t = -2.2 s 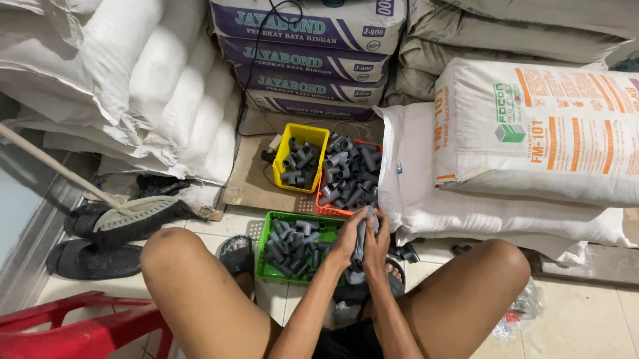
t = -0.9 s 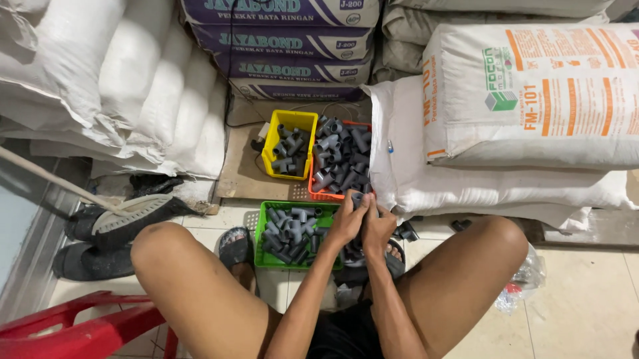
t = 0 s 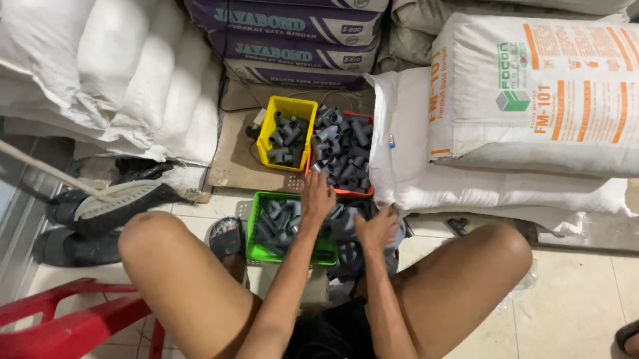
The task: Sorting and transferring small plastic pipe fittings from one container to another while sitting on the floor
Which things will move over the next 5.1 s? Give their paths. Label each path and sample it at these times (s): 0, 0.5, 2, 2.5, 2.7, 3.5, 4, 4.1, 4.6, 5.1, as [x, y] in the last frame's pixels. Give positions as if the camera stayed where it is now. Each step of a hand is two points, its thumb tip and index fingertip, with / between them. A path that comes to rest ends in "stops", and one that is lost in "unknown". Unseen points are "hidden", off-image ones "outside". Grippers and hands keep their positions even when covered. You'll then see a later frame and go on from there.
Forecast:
grey cloth rag: [351, 227] [376, 230] [345, 240] [340, 241] [341, 241] [321, 232] [339, 249] [339, 246] [345, 241] [351, 238]
grey PVC tee fitting: hidden hidden [351, 201] [356, 203] [355, 207] [357, 208] [352, 214] [358, 211] [361, 210] [355, 209]
left hand: [328, 190]/[324, 179] [327, 180]/[323, 172] [350, 208]/[346, 189] [349, 193]/[350, 188] [341, 187]/[337, 185] [349, 195]/[358, 191] [350, 190]/[344, 192] [358, 198]/[351, 196] [349, 199]/[352, 193] [352, 196]/[351, 190]
right hand: [357, 216]/[379, 206] [349, 230]/[358, 234] [352, 210]/[359, 205] [351, 220]/[360, 227] [352, 220]/[363, 222] [348, 220]/[360, 206] [356, 213]/[357, 210] [352, 213]/[356, 208] [363, 209]/[365, 205] [365, 207]/[359, 202]

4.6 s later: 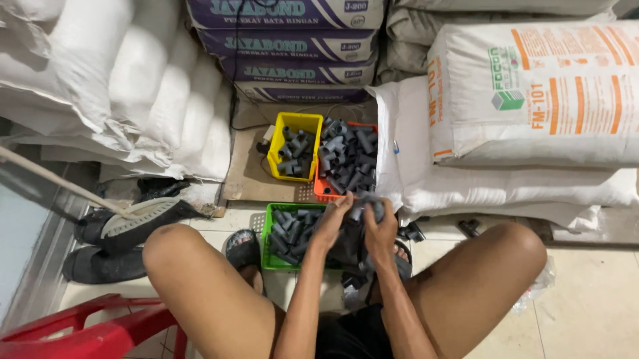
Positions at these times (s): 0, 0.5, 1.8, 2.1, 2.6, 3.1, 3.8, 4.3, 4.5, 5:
grey cloth rag: [351, 239] [357, 236] [354, 248] [344, 250] [343, 230] [347, 244] [342, 229] [336, 229] stops
grey PVC tee fitting: [365, 208] [360, 208] [348, 216] [349, 221] [322, 202] [352, 208] [361, 199] [355, 200] stops
left hand: [353, 198]/[356, 194] [356, 195]/[355, 191] [345, 202]/[348, 205] [351, 202]/[351, 219] [318, 191]/[317, 193] [337, 199]/[335, 198] [257, 270]/[252, 271] [254, 278]/[249, 280] [256, 278]/[250, 279] [264, 276]/[253, 275]
right hand: [367, 206]/[369, 202] [369, 205]/[363, 201] [344, 214]/[351, 212] [342, 222]/[351, 224] [361, 206]/[359, 205] [344, 214]/[349, 214] [358, 203]/[363, 204] [354, 208]/[359, 208] stops

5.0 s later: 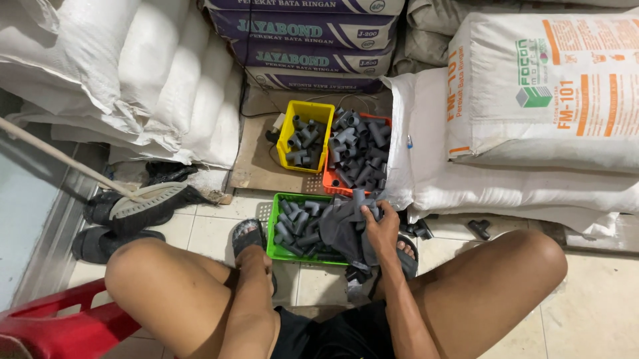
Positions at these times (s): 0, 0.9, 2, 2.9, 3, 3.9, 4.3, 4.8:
grey cloth rag: [342, 228] [339, 231] [338, 231] [353, 244] [351, 243] [339, 224] stops
grey PVC tee fitting: [364, 203] [360, 209] [366, 207] [350, 201] [349, 201] [363, 205] [368, 205] [369, 207]
left hand: [269, 267]/[259, 265] [330, 195]/[326, 194] [361, 205]/[361, 204] [339, 191]/[337, 190] [338, 192]/[335, 190] [356, 195]/[354, 191] [360, 196]/[359, 193] [365, 204]/[363, 198]
right hand: [363, 208]/[369, 209] [360, 213]/[364, 212] [378, 196]/[373, 213] [357, 221]/[358, 189] [353, 218]/[354, 192] [371, 203]/[373, 204] [384, 198]/[382, 202] [381, 200]/[380, 203]

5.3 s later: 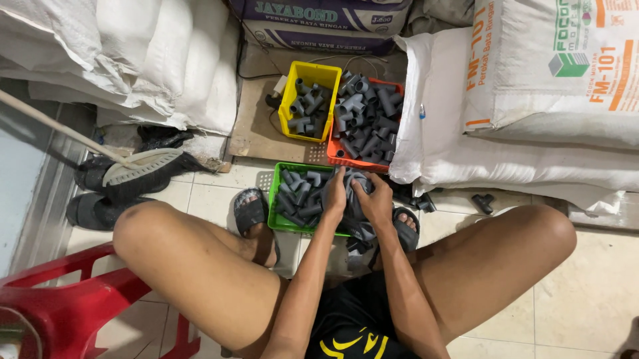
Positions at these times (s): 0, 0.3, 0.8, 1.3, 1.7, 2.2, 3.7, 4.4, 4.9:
grey PVC tee fitting: [355, 183] [352, 182] [351, 184] [354, 178] [354, 190] [353, 190] [373, 172] stops
left hand: [345, 167]/[346, 172] [337, 166]/[336, 170] [336, 169]/[335, 171] [338, 163]/[333, 160] [353, 180]/[348, 171] [348, 176]/[339, 174] [363, 160]/[360, 158] [365, 169]/[361, 171] [369, 175]/[361, 168]
right hand: [354, 181]/[361, 177] [352, 187]/[355, 179] [349, 192]/[357, 180] [353, 183]/[356, 190] [357, 198]/[357, 194] [358, 197]/[358, 192] [380, 171]/[375, 173] [378, 174]/[376, 182] [369, 176]/[376, 176]

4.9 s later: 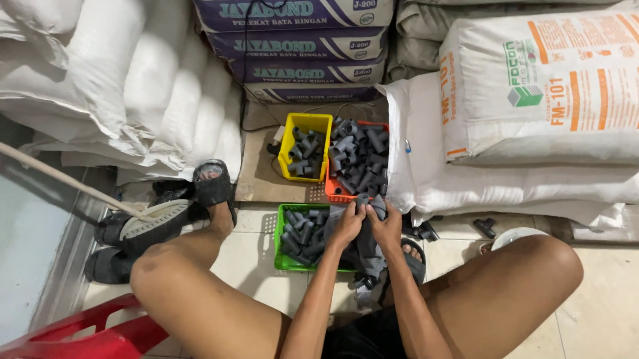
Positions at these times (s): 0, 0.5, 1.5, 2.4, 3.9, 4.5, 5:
grey cloth rag: [363, 239] [362, 237] [401, 237] [414, 238] [418, 250] [408, 247] [420, 262]
grey PVC tee fitting: [369, 203] [333, 202] hidden hidden hidden hidden hidden
grey PVC tee fitting: hidden hidden hidden hidden [379, 211] [353, 209] [391, 214]
left hand: [365, 206]/[357, 201] [334, 198]/[328, 200] [352, 190]/[340, 195] [363, 190]/[351, 191] [374, 214]/[369, 219] [353, 206]/[351, 198] [383, 211]/[382, 218]
right hand: [365, 207]/[372, 207] [389, 208]/[393, 215] [422, 220]/[427, 202] [408, 219]/[412, 207] [379, 209]/[379, 226] [367, 230]/[360, 207] [385, 212]/[387, 210]

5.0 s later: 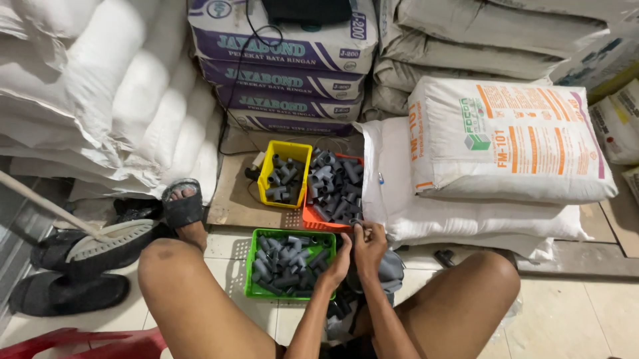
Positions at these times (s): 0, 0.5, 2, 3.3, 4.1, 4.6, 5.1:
grey cloth rag: [383, 271] [384, 267] [371, 256] [377, 268] [372, 262] [337, 258] [351, 251]
grey PVC tee fitting: [357, 229] [348, 228] [325, 238] [329, 231] [326, 219] [311, 231] hidden
left hand: [351, 226]/[347, 236] [340, 223]/[341, 231] [314, 224]/[312, 249] [313, 216]/[327, 216] [323, 212]/[331, 210] [312, 226]/[306, 224] [323, 225]/[319, 217]
right hand: [353, 226]/[355, 224] [351, 221]/[352, 223] [324, 249]/[322, 240] [332, 236]/[333, 233] [332, 238]/[328, 229] [341, 232]/[345, 222] [383, 230]/[400, 224]

